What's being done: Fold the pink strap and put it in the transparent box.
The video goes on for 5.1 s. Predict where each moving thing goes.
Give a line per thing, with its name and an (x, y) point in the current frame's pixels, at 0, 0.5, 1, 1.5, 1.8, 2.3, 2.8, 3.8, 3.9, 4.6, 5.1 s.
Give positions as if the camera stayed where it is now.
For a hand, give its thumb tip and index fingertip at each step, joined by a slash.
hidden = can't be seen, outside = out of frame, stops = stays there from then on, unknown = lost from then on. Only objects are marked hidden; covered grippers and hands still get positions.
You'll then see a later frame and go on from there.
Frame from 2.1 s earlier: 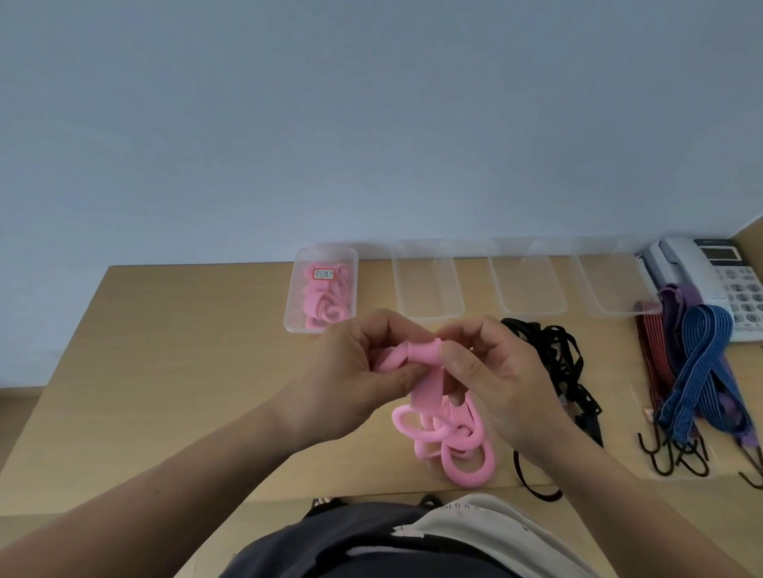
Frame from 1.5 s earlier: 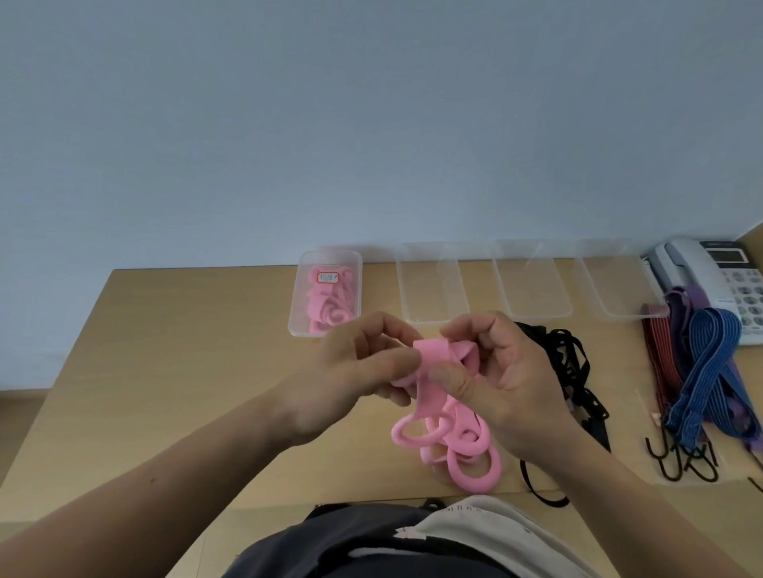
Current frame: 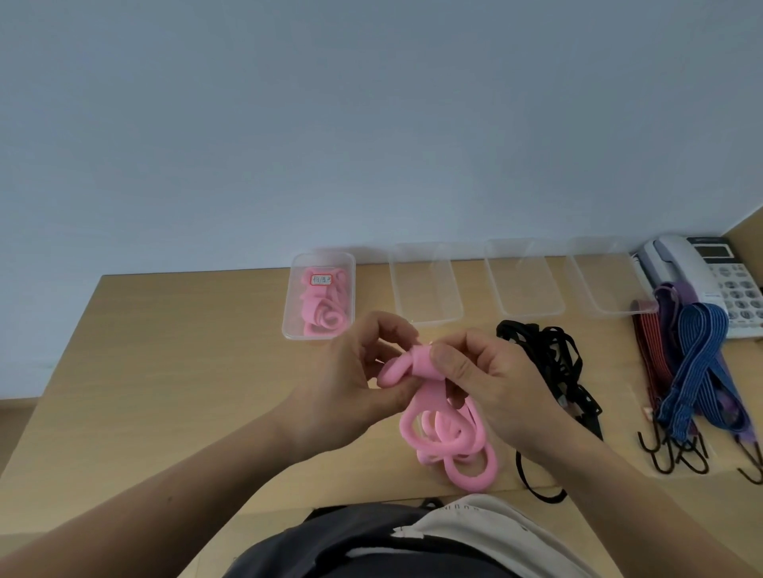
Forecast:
pink strap with ring handles: (423, 369) (422, 375) (424, 370) (419, 377) (418, 375) (424, 366) (425, 359) (381, 352) (375, 345) (423, 284) (414, 271)
left hand: (419, 382)/(416, 345) (414, 369)/(413, 363) (422, 391)/(416, 347) (415, 389)/(412, 367) (410, 389)/(413, 362) (412, 376)/(415, 353) (415, 377)/(413, 349) (369, 349)/(377, 332) (361, 341)/(368, 327) (402, 268)/(406, 265) (395, 286)/(384, 257)
right hand: (438, 354)/(425, 357) (415, 392)/(420, 351) (430, 361)/(423, 357) (420, 410)/(423, 356) (433, 356)/(420, 355) (442, 355)/(431, 346) (446, 345)/(433, 342) (387, 348)/(390, 327) (381, 358)/(387, 325) (434, 300)/(437, 281) (432, 276)/(430, 268)

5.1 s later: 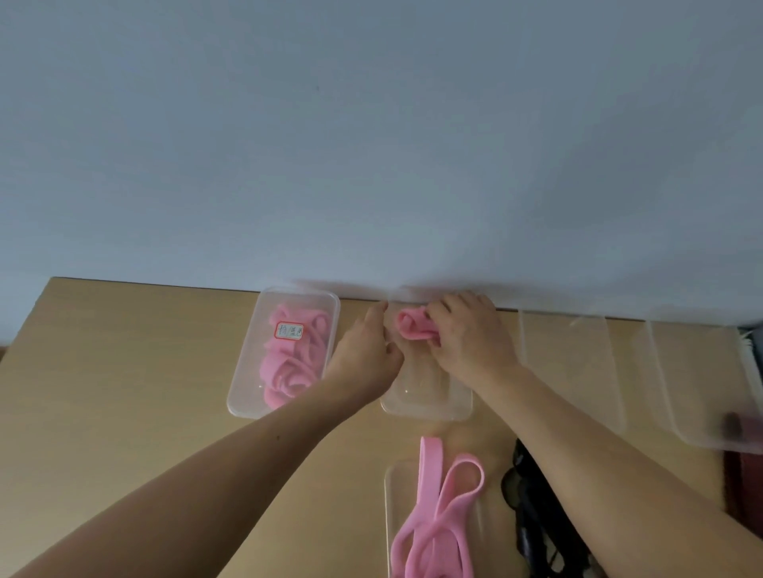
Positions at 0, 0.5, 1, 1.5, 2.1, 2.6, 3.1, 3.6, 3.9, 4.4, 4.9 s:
pink strap with ring handles: (446, 534) (446, 534) (446, 534) (446, 534) (443, 501) (446, 501) (482, 537) (458, 558) (454, 561) (440, 559) (459, 543)
left hand: (387, 346)/(380, 298) (388, 345)/(383, 297) (416, 350)/(416, 311) (415, 372)/(415, 323) (382, 548)/(404, 502) outside/(432, 522) outside outside outside outside outside
right hand: (440, 336)/(439, 323) (434, 352)/(438, 332) (425, 369)/(435, 328) (436, 384)/(446, 329) outside outside outside outside outside outside outside

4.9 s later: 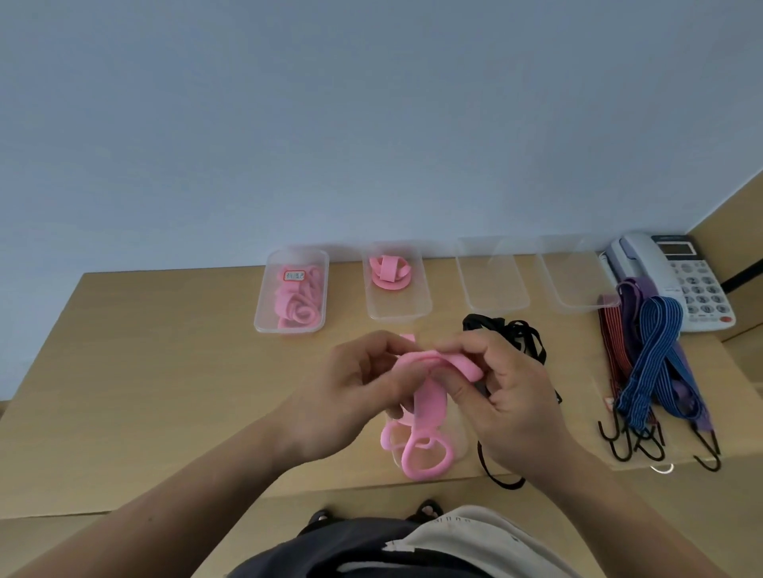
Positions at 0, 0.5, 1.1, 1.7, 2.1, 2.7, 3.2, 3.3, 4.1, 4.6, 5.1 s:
pink strap with ring handles: (432, 369) (427, 360) (430, 356) (427, 361) (421, 357) (418, 352) (422, 349) (421, 351) (417, 358) stops
left hand: (423, 368)/(424, 364) (423, 374)/(423, 350) (425, 362)/(413, 359) (429, 379)/(420, 348) (423, 373)/(413, 354) (419, 363)/(414, 338) (425, 358)/(414, 341) (418, 350)/(412, 338) (410, 380)/(407, 348) stops
right hand: (434, 367)/(433, 346) (436, 373)/(432, 334) (433, 373)/(437, 334) (439, 369)/(437, 338) (434, 365)/(438, 337) (432, 358)/(423, 338) (427, 364)/(428, 330) (423, 370)/(424, 334) (419, 382)/(420, 342) (423, 355)/(421, 354) (410, 372)/(427, 337)

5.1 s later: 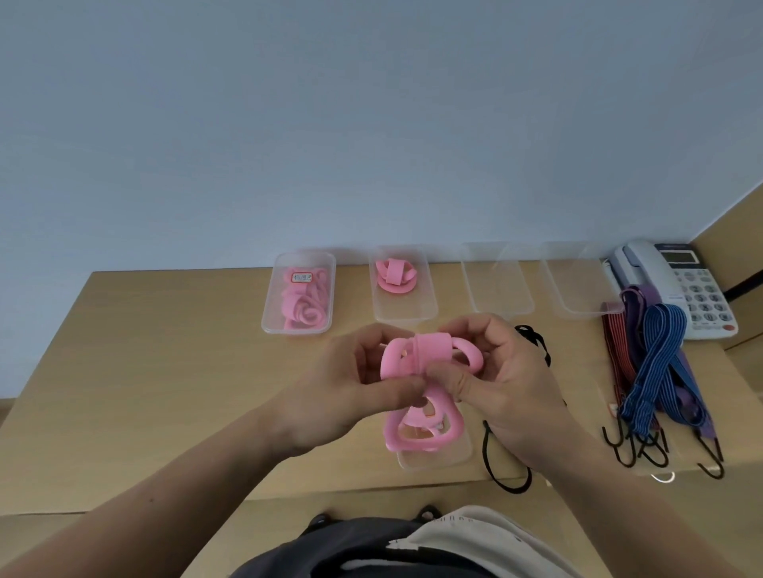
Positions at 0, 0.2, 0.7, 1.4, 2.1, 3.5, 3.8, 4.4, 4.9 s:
pink strap with ring handles: (429, 360) (426, 360) (422, 361) (422, 370) (423, 371) (403, 346) (407, 352) (378, 360) (379, 343)
left hand: (420, 382)/(422, 351) (419, 368)/(423, 347) (421, 382)/(418, 332) (420, 384)/(413, 361) (403, 358)/(408, 357) (387, 346)/(383, 338) (376, 348)/(386, 344) (346, 357)/(361, 337) (370, 338)/(370, 334)
right hand: (423, 372)/(439, 338) (421, 380)/(435, 337) (433, 357)/(420, 353) (432, 374)/(424, 345) (417, 381)/(431, 346) (403, 354)/(407, 323) (410, 357)/(414, 332) (371, 374)/(383, 345) (373, 363)/(382, 323)

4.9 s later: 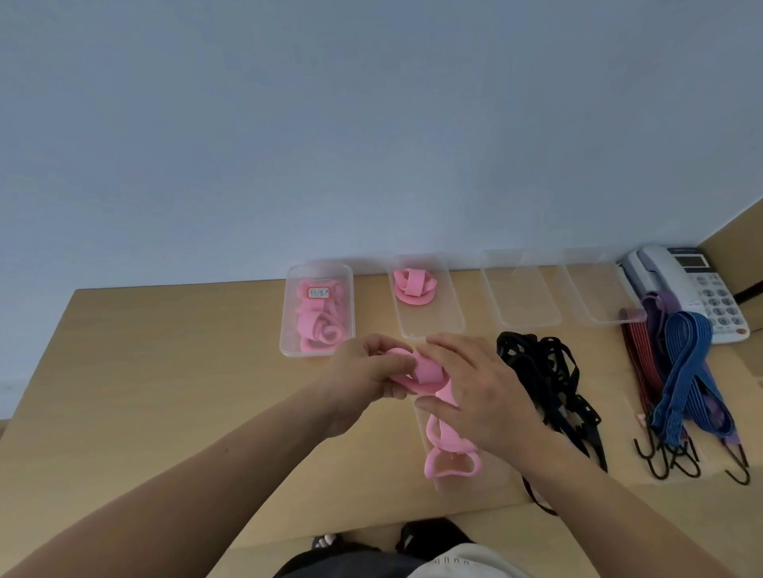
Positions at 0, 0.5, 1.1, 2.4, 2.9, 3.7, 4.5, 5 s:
pink strap with ring handles: (422, 371) (422, 302) stops
pink strap with ring handles: (448, 431) (448, 431) (448, 431) (448, 431) (441, 414) (463, 426) (488, 431) (483, 410)
left hand: (416, 367)/(411, 360) (403, 303)/(399, 284) (401, 328)/(406, 309) (418, 336)/(420, 310) (434, 429)/(438, 409) (523, 380)/(507, 400) (538, 464)/(527, 460) (521, 448)/(527, 437)
right hand: (419, 394)/(425, 348) (430, 323)/(428, 296) (425, 326)/(425, 299) (456, 338)/(449, 325) (457, 453)/(459, 448) (519, 387)/(514, 380) (549, 458)/(548, 455) (549, 436)/(547, 406)

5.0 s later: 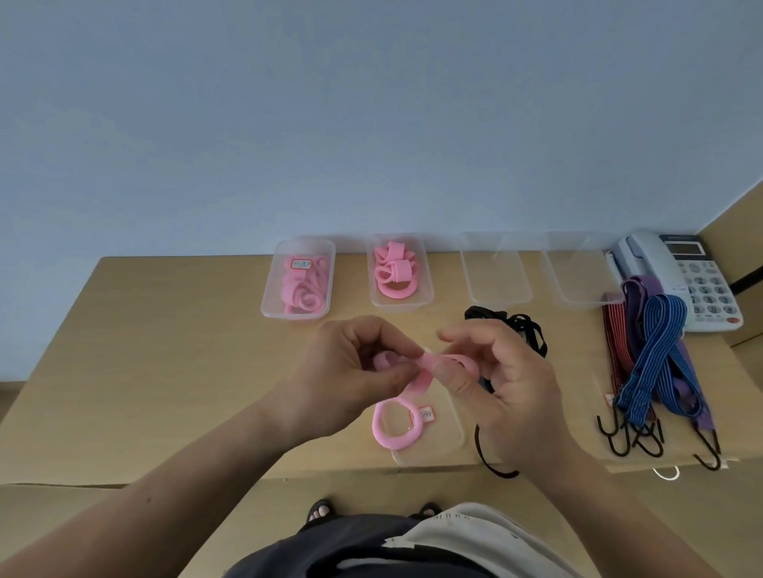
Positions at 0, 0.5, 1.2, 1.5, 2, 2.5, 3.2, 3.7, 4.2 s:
pink strap with ring handles: (426, 365) (420, 355) (420, 349) (418, 352) (420, 356) (420, 354) (424, 362) (416, 359) (408, 357)
left hand: (417, 374)/(419, 362) (412, 354)/(415, 354) (415, 360)/(413, 334) (410, 352)/(408, 347) (411, 366)/(407, 354) (414, 368)/(411, 346) (413, 373)/(407, 355) (409, 386)/(410, 351) (401, 369)/(402, 349)
right hand: (436, 360)/(441, 337) (420, 357)/(421, 342) (423, 349)/(422, 335) (417, 361)/(420, 339) (416, 364)/(418, 344) (418, 360)/(412, 347) (414, 386)/(422, 338) (413, 364)/(418, 340) (417, 364)/(415, 337)

